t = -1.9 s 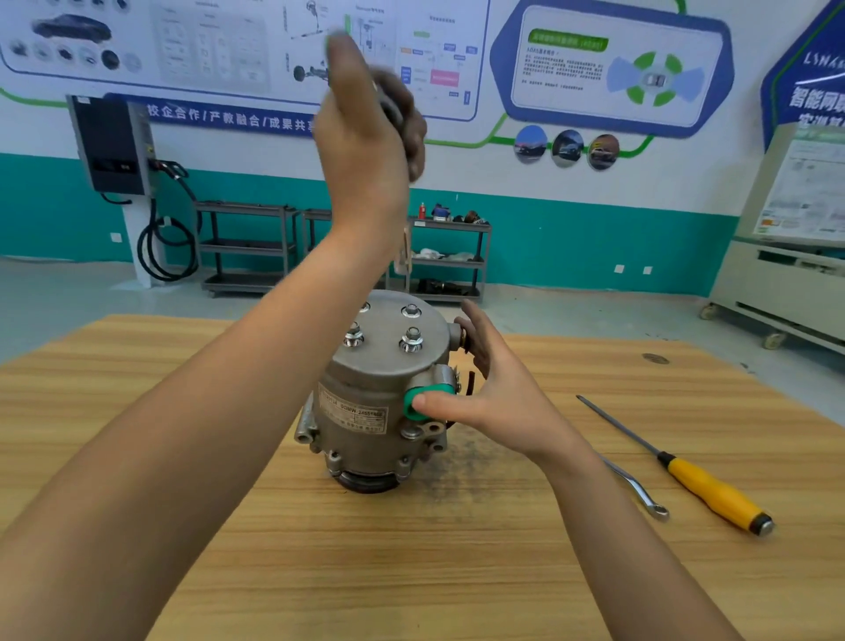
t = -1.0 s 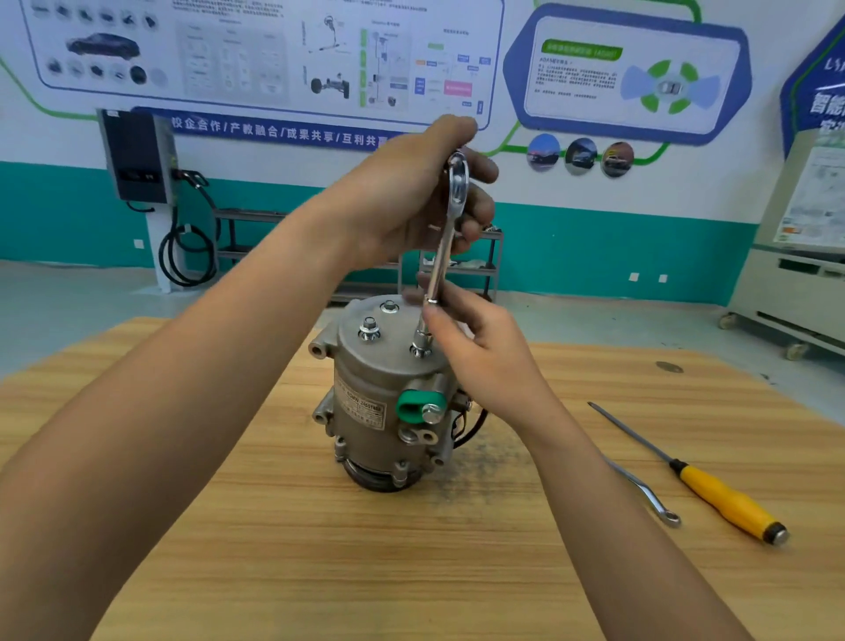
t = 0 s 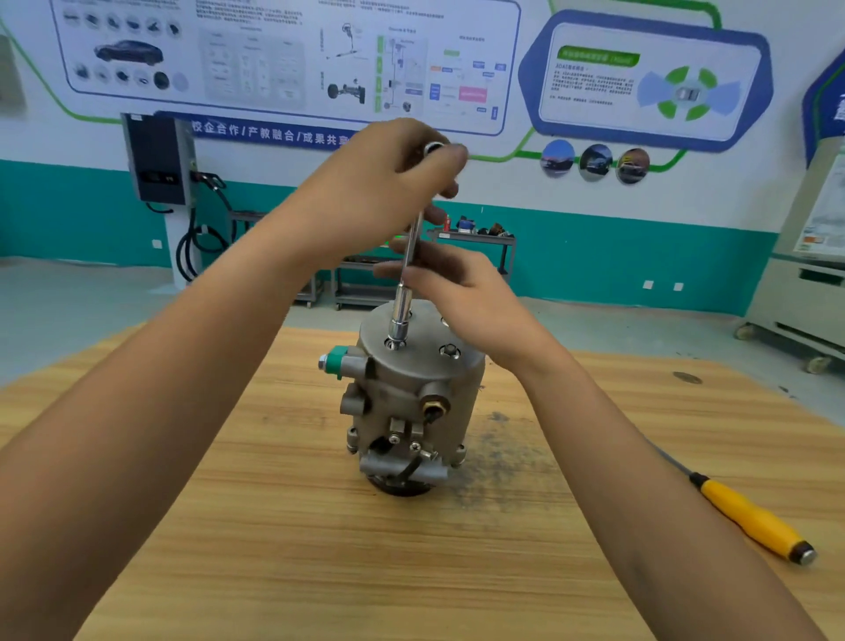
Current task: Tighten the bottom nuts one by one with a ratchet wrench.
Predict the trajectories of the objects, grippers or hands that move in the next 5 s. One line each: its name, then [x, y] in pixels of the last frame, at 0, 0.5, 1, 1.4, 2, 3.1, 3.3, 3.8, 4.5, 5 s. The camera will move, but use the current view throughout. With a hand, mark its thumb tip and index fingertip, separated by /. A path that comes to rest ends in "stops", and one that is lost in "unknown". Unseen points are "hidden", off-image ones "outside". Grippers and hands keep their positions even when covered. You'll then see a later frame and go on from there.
chrome L-shaped socket wrench: [412, 242] [394, 229] [369, 234] [386, 238] [397, 249] [447, 266] [460, 255] [434, 261] [461, 253] [463, 252]
small silver nut: [395, 344] [384, 331] [368, 328] [383, 333] [389, 351] [425, 358] [434, 356] [417, 354] [438, 350] [434, 355]
left hand: [461, 143]/[462, 170] [418, 121]/[443, 165] [445, 161]/[414, 171] [403, 126]/[418, 156] [431, 168]/[440, 205] [527, 118]/[491, 173] [483, 97]/[478, 142] [533, 156]/[533, 202] [481, 120]/[493, 171] [516, 118]/[492, 165]
right hand: [397, 267]/[381, 250] [365, 259]/[386, 261] [356, 254]/[353, 253] [369, 261]/[349, 260] [390, 263]/[369, 257] [422, 282]/[417, 278] [438, 285]/[421, 281] [421, 288]/[406, 312] [444, 283]/[431, 284] [440, 287]/[426, 285]

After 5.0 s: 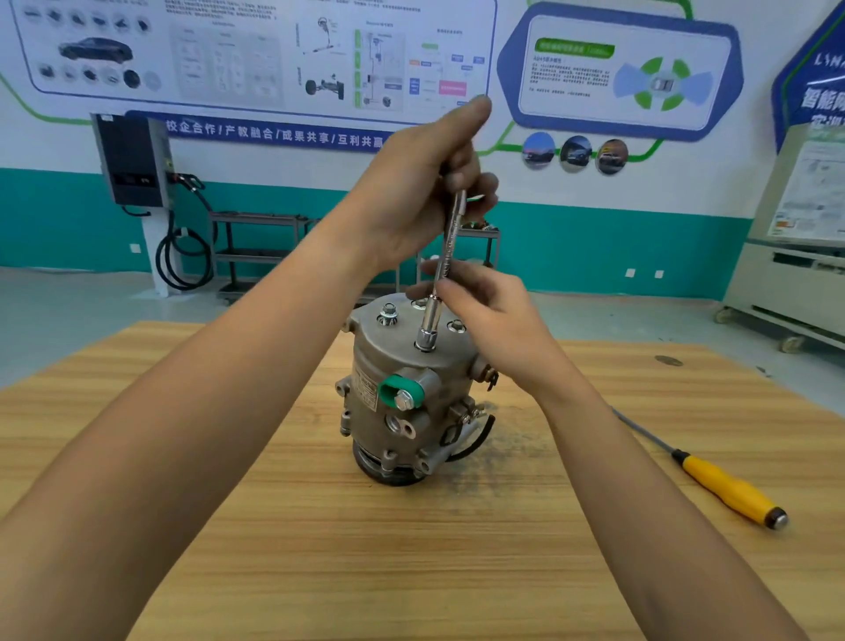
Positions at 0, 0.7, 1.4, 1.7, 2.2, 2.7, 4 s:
chrome L-shaped socket wrench: [449, 244] [461, 254] [433, 295] [436, 252] [422, 258] [401, 311] [445, 275]
grey metal compressor with green cap: [405, 393] [406, 391] [404, 396] [403, 392] [399, 393] [382, 398] [404, 394]
small silver nut: [424, 346] [433, 347] [418, 348] [422, 349] [409, 347] [393, 344] [435, 340]
left hand: [494, 113]/[473, 159] [505, 138]/[494, 177] [545, 160]/[504, 210] [447, 116]/[463, 155] [498, 180]/[465, 207] [467, 150]/[448, 197] [515, 146]/[481, 185]
right hand: [428, 279]/[414, 278] [430, 280]/[433, 280] [410, 290]/[424, 291] [411, 286]/[409, 287] [403, 289]/[383, 291] [333, 371]/[429, 292] [463, 398]/[453, 308]

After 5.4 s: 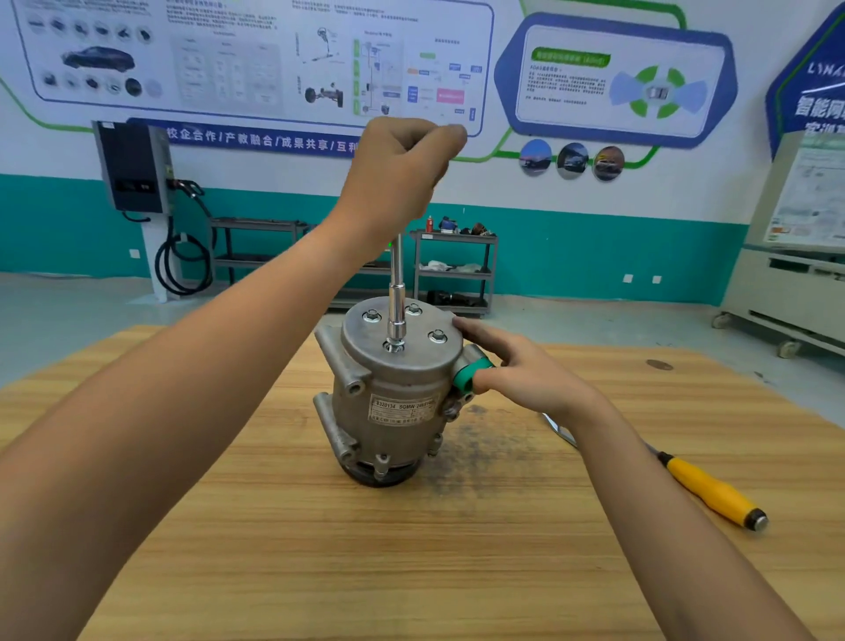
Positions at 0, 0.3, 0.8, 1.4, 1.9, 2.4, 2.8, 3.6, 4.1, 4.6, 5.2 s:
chrome L-shaped socket wrench: [396, 251] [417, 257] [417, 255] [409, 280] [413, 268] [423, 258] [450, 247] [448, 256] [386, 247] [385, 259] [406, 258]
grey metal compressor with green cap: [392, 393] [388, 393] [384, 394] [388, 396] [383, 394] [375, 393] [382, 392] [398, 391] [382, 391] [376, 392] [384, 392]
small silver nut: [395, 346] [397, 348] [398, 351] [392, 344] [399, 349] [412, 338] [428, 337] [413, 341] [372, 336] [370, 340] [387, 343]
left hand: [453, 135]/[422, 173] [490, 186]/[458, 192] [440, 134]/[443, 168] [469, 163]/[483, 177] [487, 166]/[458, 199] [480, 156]/[459, 187] [477, 143]/[473, 182] [473, 121]/[485, 162] [431, 153]/[400, 135] [453, 172]/[441, 202] [436, 155]/[445, 198]
right hand: [470, 381]/[448, 313] [459, 353]/[440, 291] [390, 311]/[405, 303] [379, 287]/[394, 288] [423, 293]/[402, 283] [422, 276]/[399, 277] [427, 272]/[430, 268] [435, 285]/[420, 277] [375, 277]/[360, 269] [363, 275]/[352, 276] [376, 278]/[380, 285]

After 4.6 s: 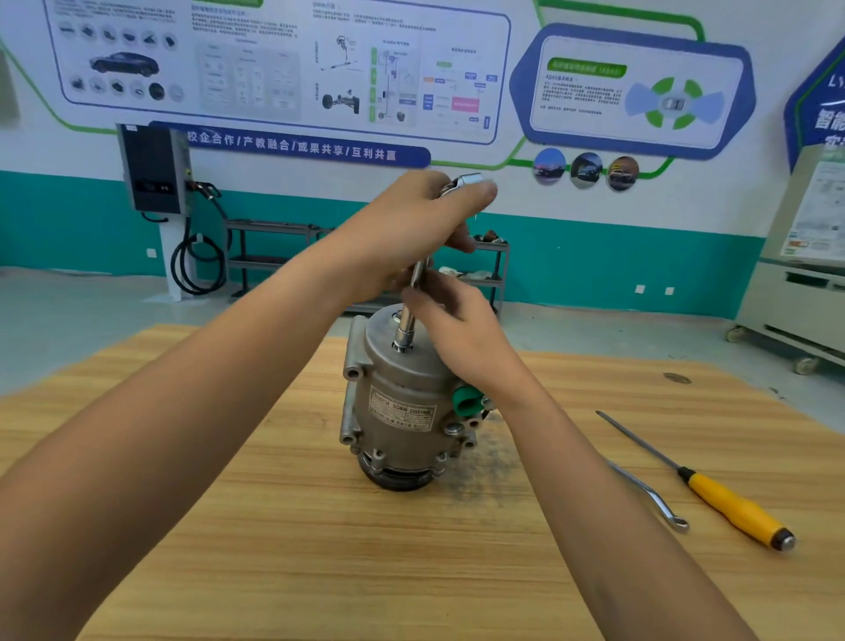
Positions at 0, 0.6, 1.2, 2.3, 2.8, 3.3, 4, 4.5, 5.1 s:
chrome L-shaped socket wrench: [420, 267] [442, 266] [420, 333] [430, 276] [451, 272] [446, 268] [428, 291] [400, 298] [418, 280]
small silver nut: [401, 346] [420, 349] [414, 357] [410, 355] [423, 352] [421, 354] [410, 351] [392, 355] [406, 358]
left hand: [492, 184]/[479, 213] [477, 167]/[484, 209] [563, 183]/[508, 234] [510, 204]/[468, 212] [490, 158]/[496, 191] [470, 168]/[465, 209] [534, 178]/[494, 223] [431, 159]/[416, 180] [474, 184]/[485, 240]
right hand: [397, 282]/[386, 283] [410, 285]/[414, 293] [416, 304]/[430, 313] [404, 298]/[405, 312] [436, 289]/[414, 302] [418, 302]/[412, 294] [407, 308]/[393, 302] [469, 363]/[489, 343] [477, 328]/[471, 321]

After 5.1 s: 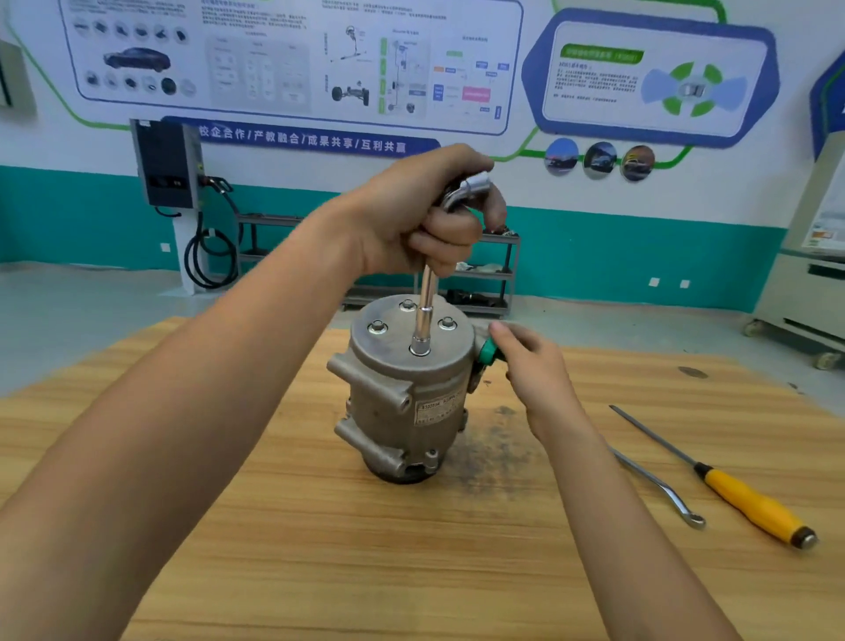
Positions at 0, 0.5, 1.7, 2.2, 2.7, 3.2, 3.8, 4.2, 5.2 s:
chrome L-shaped socket wrench: [430, 271] [460, 281] [458, 286] [433, 290] [401, 270] [412, 300] [413, 285] [448, 291] [415, 266]
small silver nut: [419, 350] [447, 352] [444, 350] [432, 354] [410, 355] [409, 349] [414, 350] [439, 346] [422, 349]
left hand: [489, 172]/[500, 229] [532, 164]/[516, 221] [515, 175]/[533, 187] [479, 155]/[453, 197] [360, 151]/[390, 178] [392, 118]/[416, 196] [434, 152]/[400, 210] [472, 171]/[475, 230] [378, 203]/[402, 218]
right hand: [490, 320]/[483, 314] [501, 321]/[489, 318] [502, 320]/[489, 318] [495, 318]/[481, 322] [486, 328]/[479, 336] [463, 351]/[456, 358] [464, 337]/[447, 342] [475, 329]/[449, 325] [456, 325]/[438, 330]

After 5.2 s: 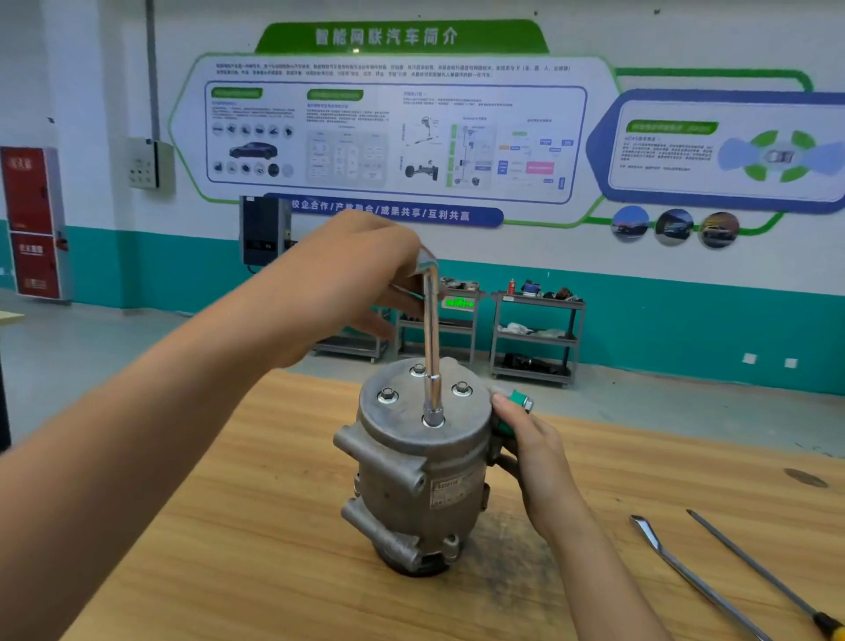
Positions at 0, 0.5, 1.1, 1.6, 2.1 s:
chrome L-shaped socket wrench: [432, 330] [419, 325] [408, 325] [436, 349] [360, 264]
left hand: [394, 266]/[422, 282] [378, 258]/[424, 278] [356, 258]/[414, 264] [450, 226]/[449, 294] [308, 221]/[389, 265]
right hand: [487, 396]/[467, 399] [478, 390]/[461, 398] [472, 394]/[459, 408] [482, 391]/[465, 402] [454, 429]/[451, 438]

